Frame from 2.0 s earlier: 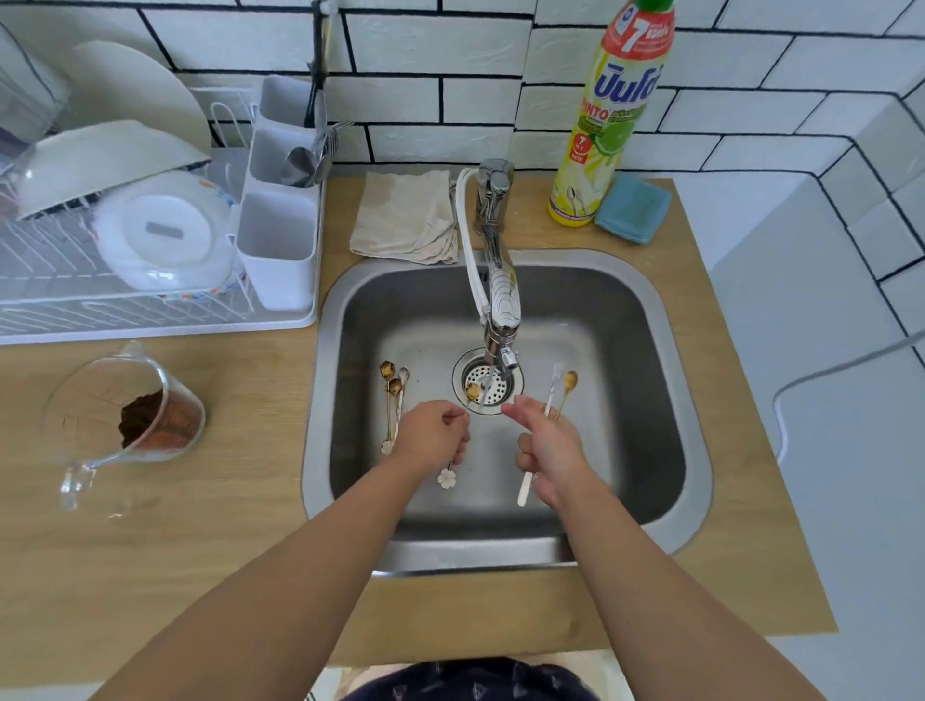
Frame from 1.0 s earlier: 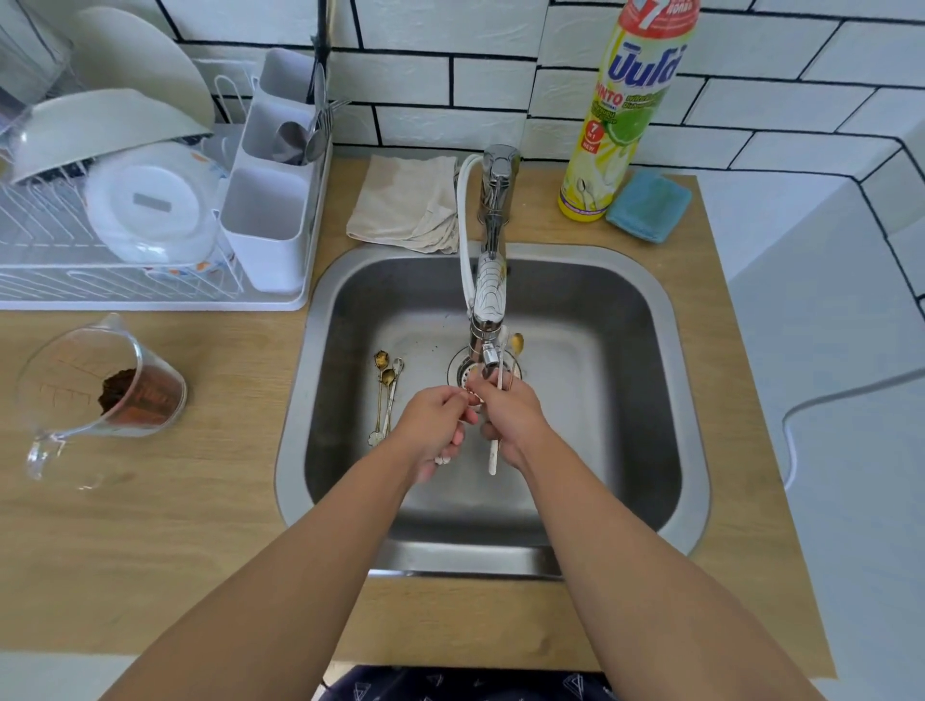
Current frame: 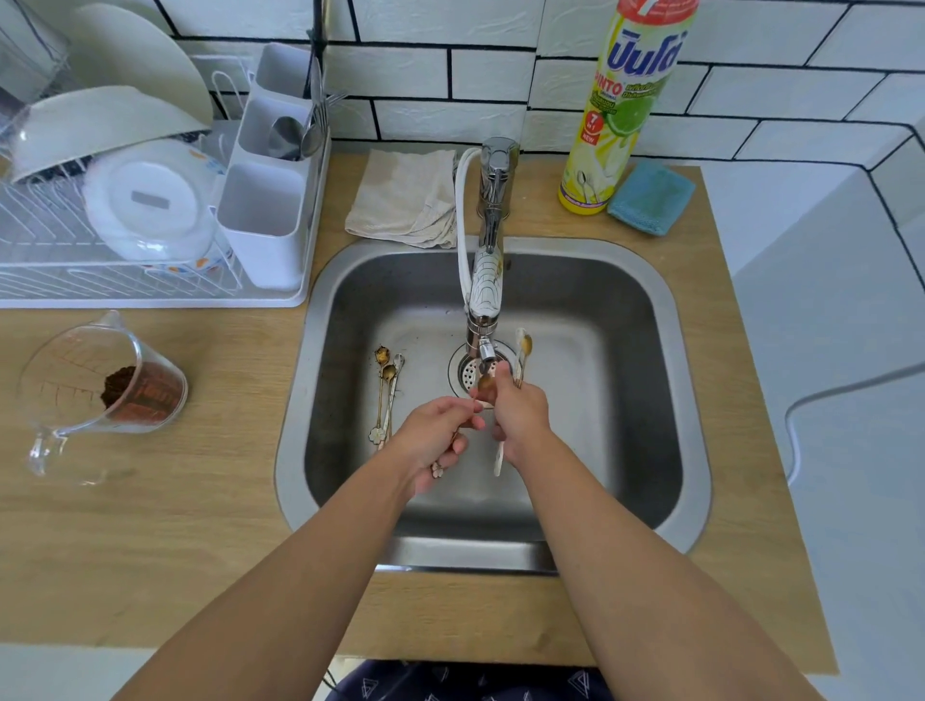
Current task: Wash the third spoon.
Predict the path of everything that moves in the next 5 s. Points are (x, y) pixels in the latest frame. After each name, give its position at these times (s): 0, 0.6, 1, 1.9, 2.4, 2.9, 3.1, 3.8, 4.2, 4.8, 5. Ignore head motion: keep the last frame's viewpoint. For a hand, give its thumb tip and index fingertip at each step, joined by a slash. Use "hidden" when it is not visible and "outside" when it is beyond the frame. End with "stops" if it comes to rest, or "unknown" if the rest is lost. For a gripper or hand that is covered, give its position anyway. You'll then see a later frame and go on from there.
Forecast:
bunch of silver and gold spoons: (510, 397) (503, 397) (502, 388) (499, 388) (599, 377) (588, 384) (585, 385) (539, 389) (534, 394) (513, 400) (512, 402)
gold spoon with flower handle: (461, 426) (457, 427) (455, 416) (457, 397) (527, 377) (521, 370) (523, 370) (494, 380) (481, 388) (466, 403) (462, 409)
left hand: (472, 409)/(481, 411) (466, 405)/(475, 409) (468, 404)/(476, 411) (461, 402)/(457, 407) (493, 373)/(504, 384) (483, 369)/(495, 374) (476, 365)/(491, 370) (473, 402)/(472, 397) (461, 408)/(460, 406) (453, 415)/(460, 418) (449, 416)/(464, 427)
right hand: (502, 363)/(480, 387) (478, 371)/(465, 379) (464, 374)/(459, 386) (476, 367)/(462, 380) (583, 359)/(572, 361) (572, 358)/(565, 364) (562, 357)/(558, 368) (494, 369)/(504, 370) (492, 370)/(494, 372) (466, 389)/(469, 388) (470, 386)/(466, 393)

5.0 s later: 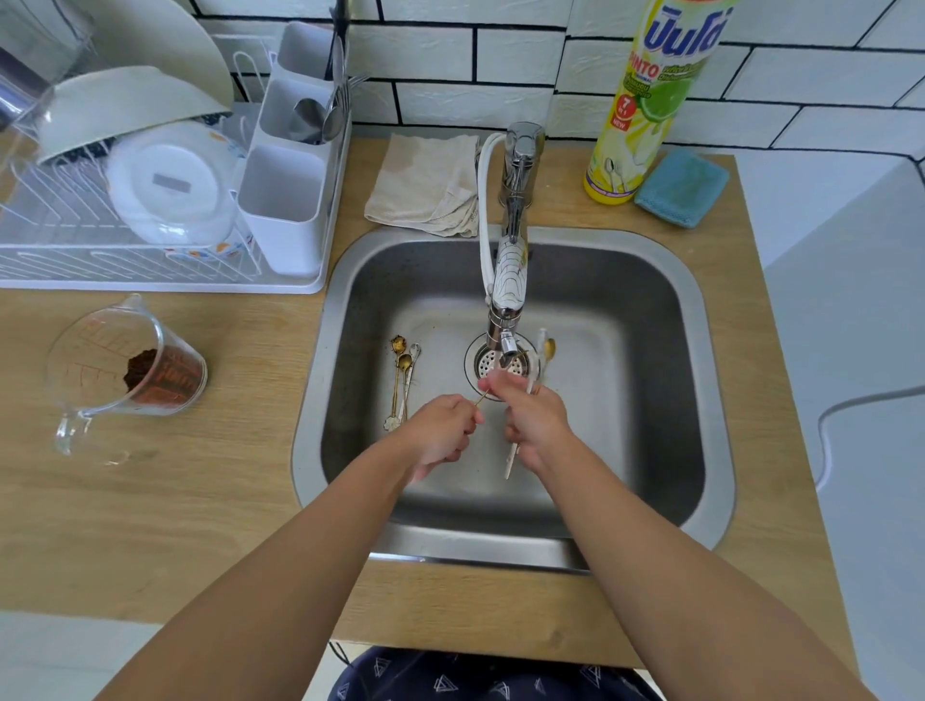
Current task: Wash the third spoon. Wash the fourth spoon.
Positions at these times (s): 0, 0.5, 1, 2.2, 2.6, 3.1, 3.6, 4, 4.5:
bunch of silver and gold spoons: (529, 396) (504, 407) (524, 382) (533, 394) (553, 375) (568, 383) (558, 395) (524, 389) (519, 387)
gold spoon with flower handle: (478, 402) (466, 405) (464, 411) (474, 376) (528, 377) (562, 379) (552, 396) hidden hidden
gold spoon with flower handle: (399, 393) (399, 393) (399, 393) (399, 393) (399, 393) (405, 386) (449, 392) (471, 413) (471, 408)
left hand: (465, 408)/(480, 419) (461, 397)/(465, 415) (445, 425)/(450, 448) (445, 392)/(467, 396) (528, 400)/(499, 394) (410, 400)/(408, 370) (451, 383)/(459, 388) (478, 397)/(483, 401) (471, 401)/(480, 405)
right hand: (487, 378)/(483, 385) (458, 396)/(465, 390) (491, 364)/(493, 372) (513, 351)/(496, 370) (542, 353)/(516, 369) (566, 350)/(547, 364) (528, 374)/(526, 380) (478, 382)/(490, 370) (487, 371)/(483, 371)

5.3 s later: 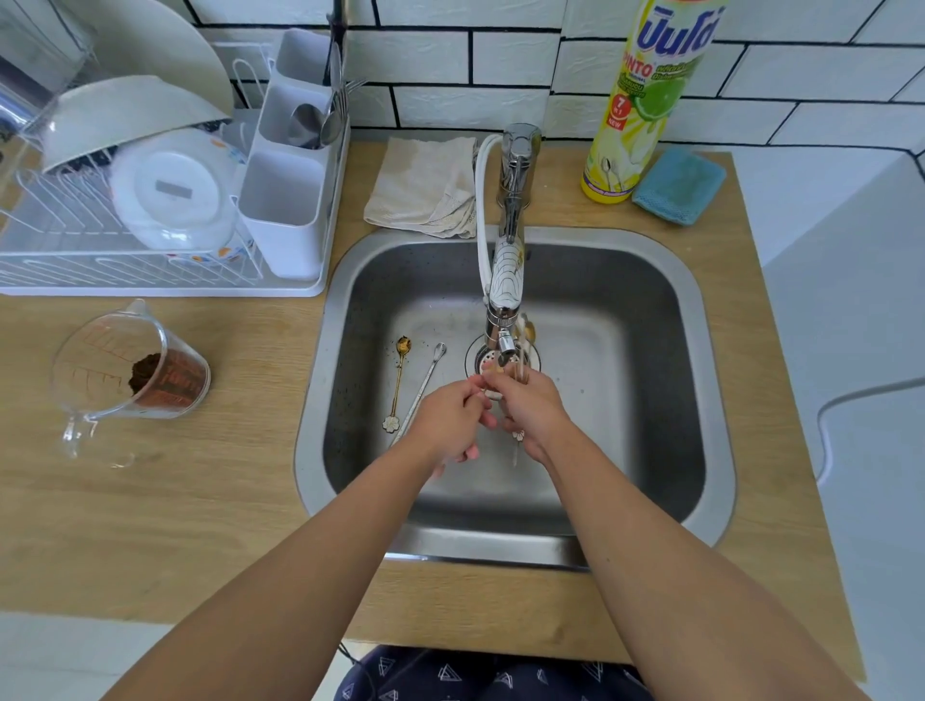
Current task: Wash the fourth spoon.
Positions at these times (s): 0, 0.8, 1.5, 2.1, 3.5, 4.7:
bunch of silver and gold spoons: (520, 386) (521, 389) (523, 386) (525, 383) (534, 382) (545, 381)
gold spoon with flower handle: (471, 408) (463, 406) (464, 412) (460, 424) (480, 380) (495, 377)
left hand: (475, 392)/(491, 398) (472, 389)/(485, 396) (469, 391)/(477, 413) (477, 399)/(484, 413) (479, 365)/(487, 381) (473, 395)/(472, 396)
right hand: (488, 367)/(483, 374) (493, 368)/(481, 362) (501, 366)/(488, 367) (488, 362)/(490, 379) (501, 360)/(499, 371) (517, 347)/(509, 360)

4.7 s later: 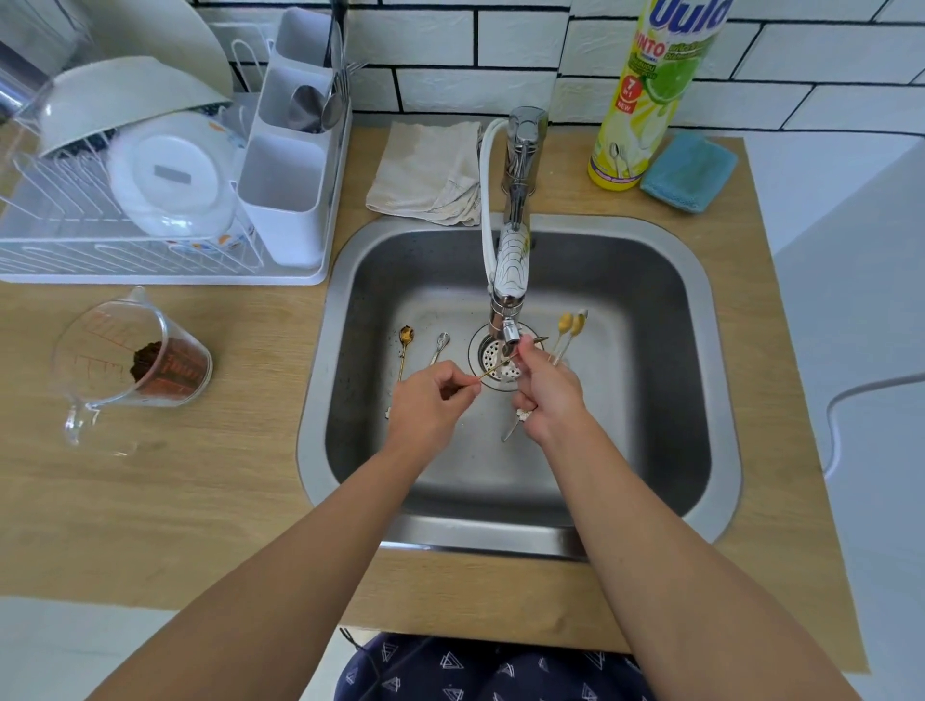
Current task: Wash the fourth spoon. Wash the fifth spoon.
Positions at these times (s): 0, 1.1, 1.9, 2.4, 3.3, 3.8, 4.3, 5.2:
bunch of silver and gold spoons: (549, 371) (520, 385) (525, 379) (617, 370) (577, 371) (573, 380) (541, 399) (524, 372)
gold spoon with flower handle: (499, 367) (466, 400) (457, 394) (545, 354) (568, 364) hidden hidden hidden
slender silver spoon: (432, 361) (432, 361) (432, 361) (432, 361) (413, 376) (436, 387) (455, 396) (443, 405)
left hand: (477, 386)/(475, 386) (443, 435)/(444, 429) (439, 417)/(436, 420) (505, 341)/(515, 359) (440, 381)/(431, 377) (432, 399)/(434, 389) (471, 388)/(473, 400) (471, 392)/(474, 409)
right hand: (521, 337)/(513, 351) (497, 356)/(483, 371) (497, 353)/(490, 368) (593, 344)/(583, 349) (572, 346)/(560, 359) (562, 339)/(571, 375) (505, 376)/(512, 378) (505, 347)/(495, 354)

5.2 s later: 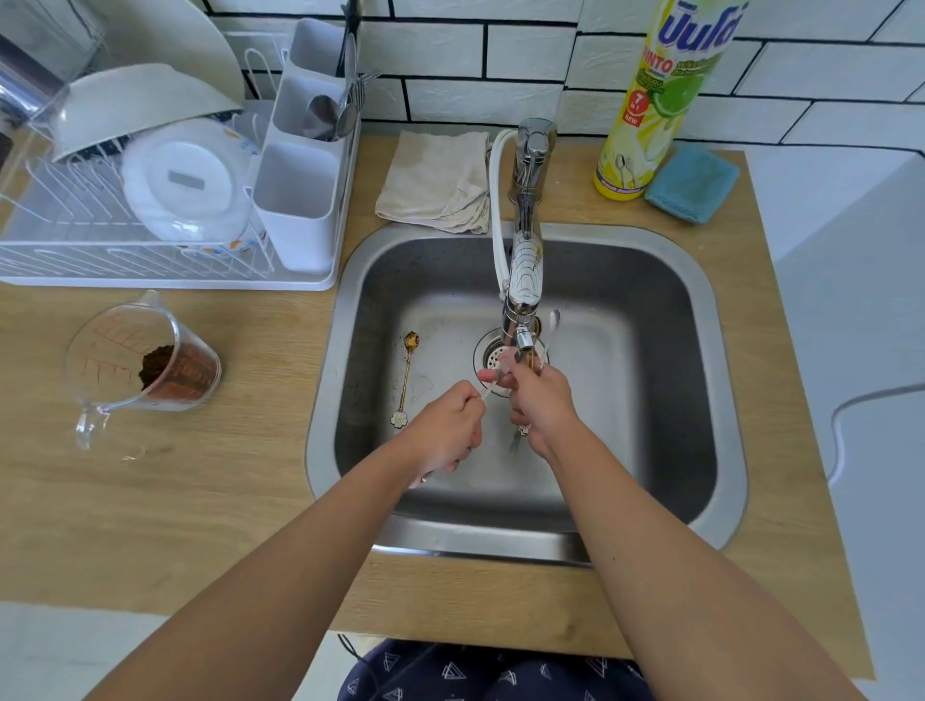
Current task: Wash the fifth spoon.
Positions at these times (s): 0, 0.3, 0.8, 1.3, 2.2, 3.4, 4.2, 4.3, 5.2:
bunch of silver and gold spoons: (530, 379) (526, 382) (540, 378) (536, 376) (530, 381) (542, 383) (531, 386) (564, 375) (540, 390)
slender silver spoon: (467, 411) (479, 404) (481, 408) (472, 400) (471, 398) (539, 357) (515, 364) (512, 368) (472, 379)
left hand: (478, 398)/(481, 415) (478, 388)/(502, 372) (480, 402)/(484, 419) (467, 400)/(481, 418) (473, 402)/(472, 405) (485, 359)/(504, 374) (478, 388)/(485, 385) (469, 387)/(475, 387) (438, 363)/(421, 403)
right hand: (511, 354)/(501, 360) (473, 376)/(494, 359) (502, 360)/(506, 368) (516, 352)/(500, 367) (492, 359)/(488, 370) (508, 363)/(515, 369) (491, 370)/(498, 377) (530, 350)/(533, 352) (509, 361)/(505, 367)

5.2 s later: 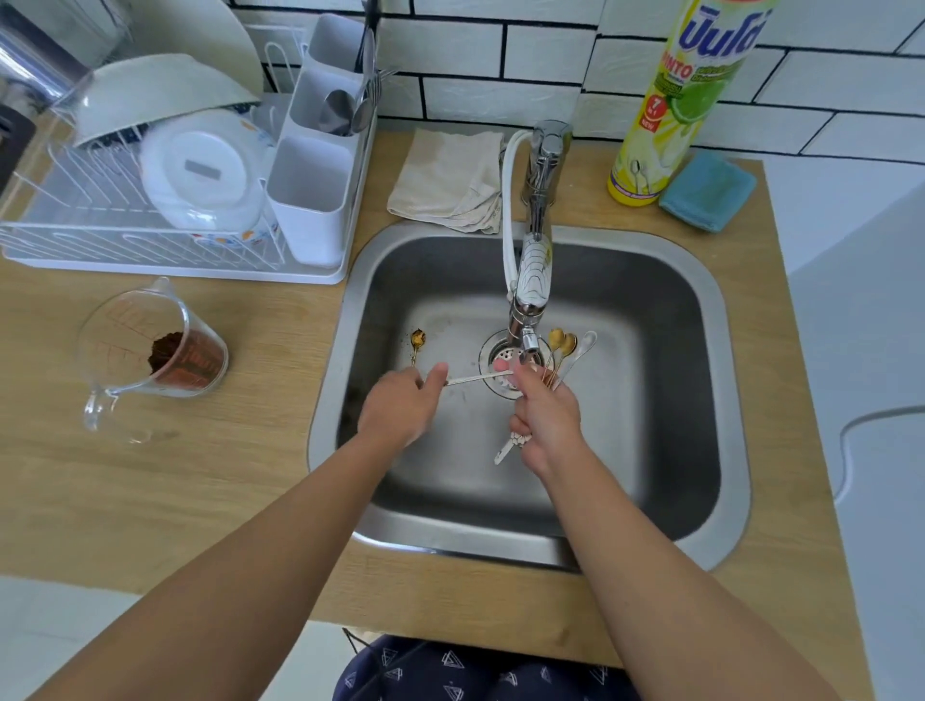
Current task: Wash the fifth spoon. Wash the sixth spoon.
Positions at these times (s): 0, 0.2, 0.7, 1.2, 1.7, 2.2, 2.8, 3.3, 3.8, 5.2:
bunch of silver and gold spoons: (543, 393) (535, 391) (541, 378) (553, 378) (576, 379) (594, 389) (565, 402) (578, 404) (557, 390) (534, 388)
slender silver spoon: (476, 379) (462, 382) (470, 400) (550, 378) (578, 378) (597, 386) hidden hidden hidden hidden
gold spoon with flower handle: (413, 363) (413, 363) (413, 363) (413, 363) (409, 371) (470, 410) (482, 397) (499, 389) (481, 409) (487, 408)
left hand: (442, 361)/(424, 400) (412, 378)/(408, 391) (453, 412)/(454, 438) (514, 407)/(507, 414) (414, 394)/(412, 363) (460, 412)/(464, 400) (479, 396)/(490, 403) (510, 377)/(521, 366) (488, 396)/(500, 399) (491, 394)/(500, 395)
right hand: (514, 363)/(509, 369) (519, 359)/(507, 360) (505, 362)/(503, 360) (546, 346)/(522, 371) (573, 350)/(555, 369) (586, 349)/(572, 369) (536, 374)/(535, 381) (551, 378)/(548, 379) (532, 360)/(524, 365) (492, 363)/(498, 367)

